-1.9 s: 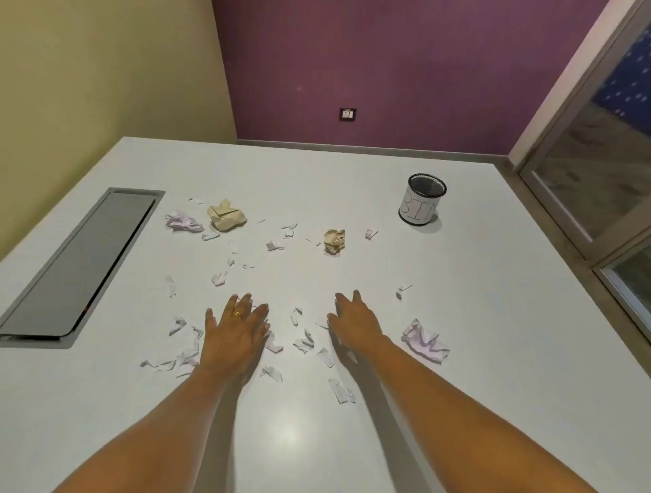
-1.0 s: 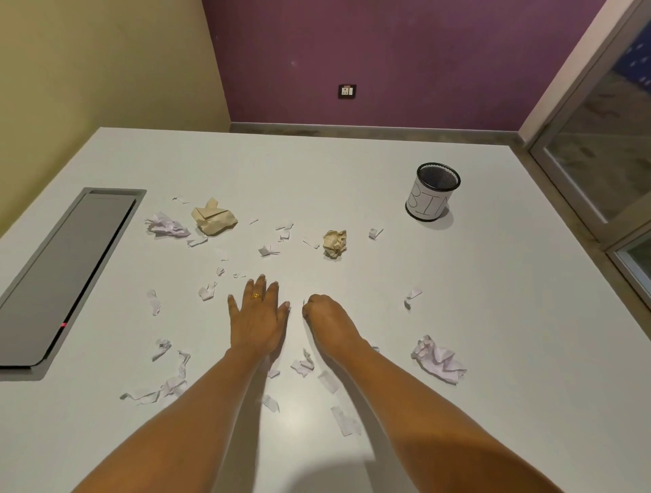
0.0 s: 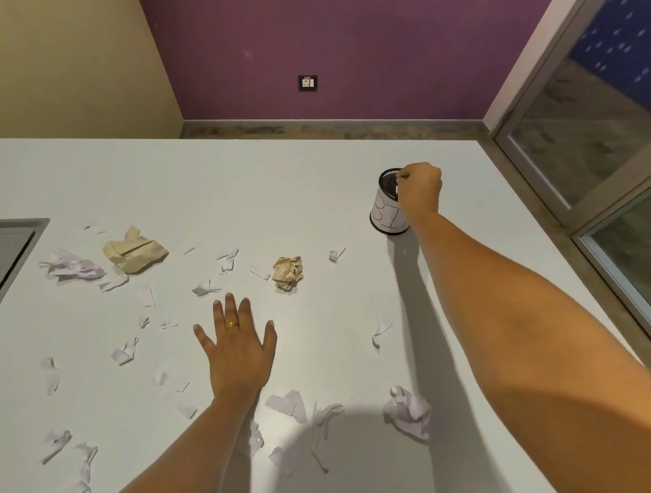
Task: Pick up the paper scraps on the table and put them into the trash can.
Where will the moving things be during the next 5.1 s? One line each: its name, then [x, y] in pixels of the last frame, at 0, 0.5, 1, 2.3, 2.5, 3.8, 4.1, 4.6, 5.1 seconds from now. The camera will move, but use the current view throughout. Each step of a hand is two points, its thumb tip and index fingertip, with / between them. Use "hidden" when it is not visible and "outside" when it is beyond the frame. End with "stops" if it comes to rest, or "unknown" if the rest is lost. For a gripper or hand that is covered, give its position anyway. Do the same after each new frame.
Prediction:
crumpled tan paper ball: [288, 272] [288, 272] [288, 272] [288, 272] [288, 272] [288, 272] [288, 272] [296, 278] [318, 276]
thin white paper sliver: [260, 273] [260, 273] [260, 273] [260, 273] [260, 273] [260, 273] [260, 273] [292, 242] [325, 208]
left hand: [267, 320]/[244, 301] [268, 324]/[244, 305] [267, 323]/[243, 303] [268, 322]/[244, 301] [267, 322]/[243, 302] [267, 323]/[243, 302] [267, 322]/[243, 301] [267, 275]/[270, 258] [253, 280]/[264, 288]
right hand: [412, 182]/[403, 180] [414, 185]/[408, 178] [359, 317]/[375, 306] [343, 267]/[331, 281] [339, 267]/[342, 276] [393, 193]/[377, 182] [294, 244]/[291, 235] [297, 282]/[293, 259] [331, 275]/[318, 268]

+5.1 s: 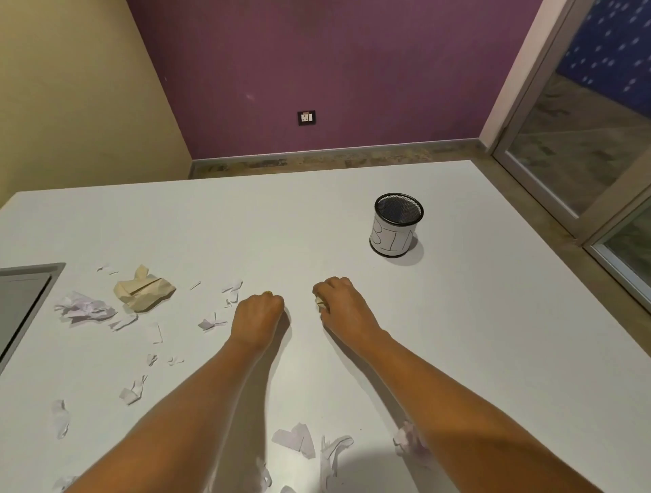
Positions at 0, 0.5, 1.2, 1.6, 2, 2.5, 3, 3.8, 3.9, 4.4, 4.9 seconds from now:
crumpled tan paper ball: [320, 303] [397, 202] hidden hidden hidden hidden hidden hidden hidden hidden hidden
thin white paper sliver: [324, 235] [354, 202] hidden hidden hidden hidden hidden hidden hidden hidden hidden
left hand: [258, 311]/[268, 318] [356, 202]/[351, 201] [381, 200]/[386, 192] [330, 250]/[342, 246] [215, 307]/[215, 287] [190, 353]/[182, 332] [193, 343]/[183, 318] [256, 330]/[244, 311] [258, 331]/[245, 312] [254, 327]/[226, 312] [249, 324]/[211, 312]
right hand: [333, 302]/[320, 295] [396, 205]/[394, 191] [395, 215]/[404, 194] [396, 224]/[403, 204] [369, 244]/[372, 223] [247, 322]/[234, 293] [218, 335]/[206, 319] [308, 297]/[296, 290] [328, 272]/[316, 261] [401, 216]/[396, 219] [313, 232]/[311, 237]

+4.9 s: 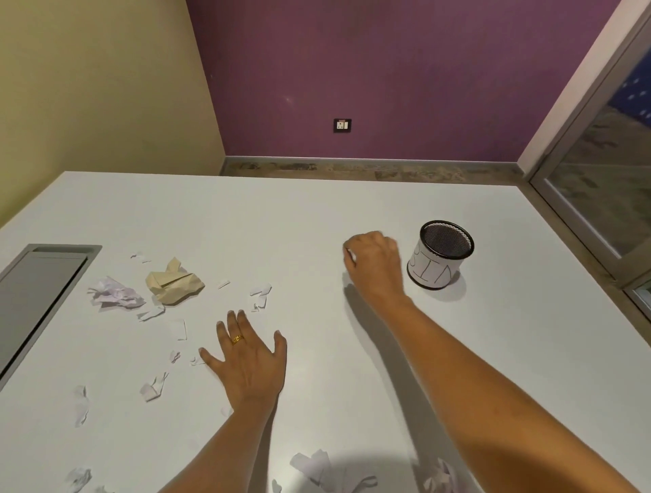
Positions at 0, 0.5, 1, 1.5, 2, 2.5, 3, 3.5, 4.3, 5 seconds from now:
crumpled lilac paper: [441, 478] [441, 478] [441, 478] [441, 478] [441, 478] [441, 478] [441, 478] [441, 478] outside outside
curled white paper scrap: [260, 297] [256, 303] [284, 286] [314, 268] [345, 248] [438, 233] hidden hidden hidden hidden
left hand: [274, 333]/[238, 315] [277, 331]/[237, 315] [266, 339]/[237, 314] [266, 346]/[238, 314] [277, 334]/[241, 319] [277, 336]/[241, 320] [277, 337]/[242, 322] [286, 358]/[259, 333] [315, 432]/[300, 401] [296, 414]/[293, 428]
right hand: [353, 246]/[349, 250] [262, 304]/[252, 284] [266, 308]/[264, 322] [275, 317]/[267, 330] [353, 251]/[342, 242] [453, 239]/[443, 235] [451, 235]/[437, 229] [448, 333]/[427, 327] outside/[426, 471] [406, 486]/outside

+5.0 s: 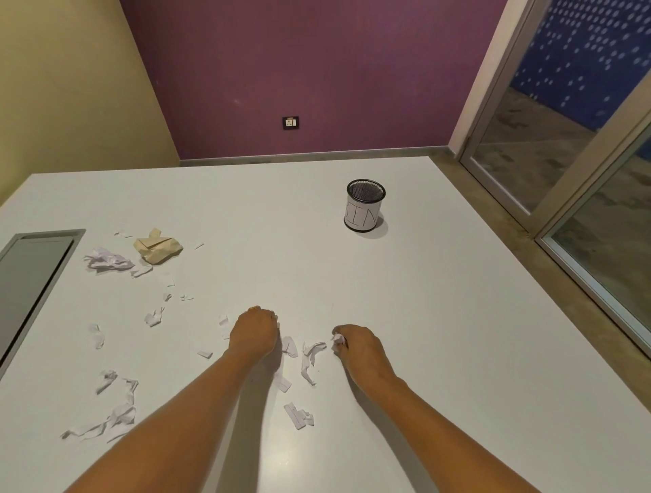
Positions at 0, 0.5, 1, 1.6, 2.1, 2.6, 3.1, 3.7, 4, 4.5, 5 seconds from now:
crumpled lilac paper: [338, 341] [341, 226] [368, 177] [359, 192] stops
long twisted white paper strip: [309, 358] [309, 358] [309, 358] [309, 358] [309, 358] [307, 358] [310, 363] [336, 279] [358, 209] [369, 188] hidden
left hand: [266, 315]/[265, 329] [282, 316]/[269, 306] [290, 317]/[269, 305] [291, 319]/[270, 299] [281, 321]/[267, 296] [269, 331]/[263, 307] [270, 330]/[262, 313] [283, 307]/[277, 304] [293, 301]/[284, 290] stops
right hand: [343, 342]/[339, 350] [344, 221]/[338, 222] [366, 174]/[367, 172] [364, 197]/[357, 189] [317, 288]/[314, 278] [298, 362]/[300, 340] [317, 353]/[309, 354] [343, 271]/[336, 273] [364, 213]/[359, 214] [380, 185]/[373, 182] [376, 193]/[367, 188]

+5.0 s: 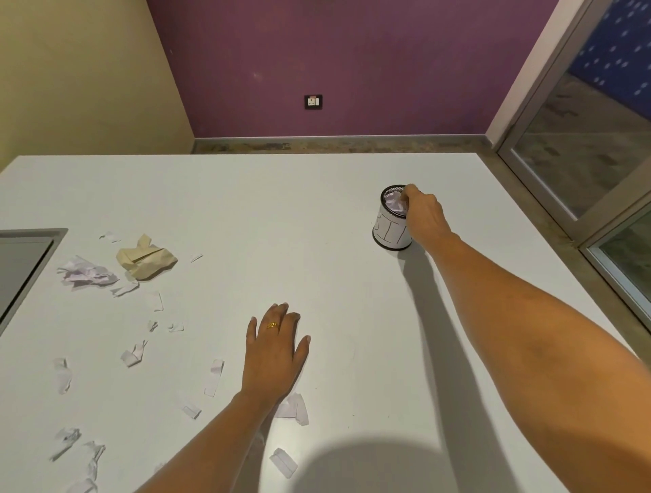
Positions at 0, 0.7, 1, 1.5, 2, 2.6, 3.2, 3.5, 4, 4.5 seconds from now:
creased white paper strip: outside outside outside outside outside [286, 479] [297, 483] outside [304, 467] [354, 281]
left hand: [303, 335]/[294, 318] [303, 331]/[296, 314] [297, 334]/[294, 315] [237, 381]/[241, 361] [191, 474]/[184, 437] outside/[147, 483] outside/[158, 479] outside/[163, 468] [219, 440]/[201, 402] [275, 363]/[266, 336]
right hand: [419, 206]/[407, 199] [407, 206]/[400, 204] [398, 236]/[378, 228] [336, 390]/[324, 391] outside/[271, 459] outside/[281, 475] outside/[298, 486] outside [328, 461]/[313, 471] [373, 282]/[357, 284]

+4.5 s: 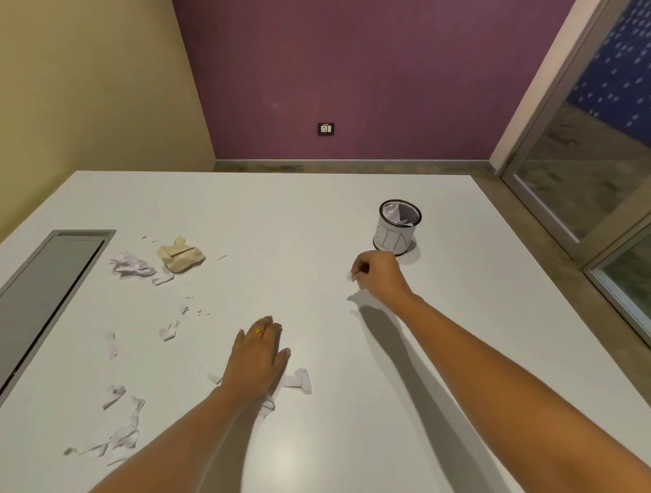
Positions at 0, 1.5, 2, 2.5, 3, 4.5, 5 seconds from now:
left hand: [286, 343]/[278, 322] [233, 352]/[235, 334] [228, 359]/[254, 328] [221, 369]/[234, 370] [269, 308]/[277, 303] [376, 210]/[387, 206] [311, 266]/[317, 252]
right hand: [370, 277]/[356, 279] [360, 282]/[355, 278] [298, 392]/[278, 368] [321, 392]/[307, 394] [350, 324]/[344, 329] [416, 210]/[403, 195] [364, 295]/[351, 282]

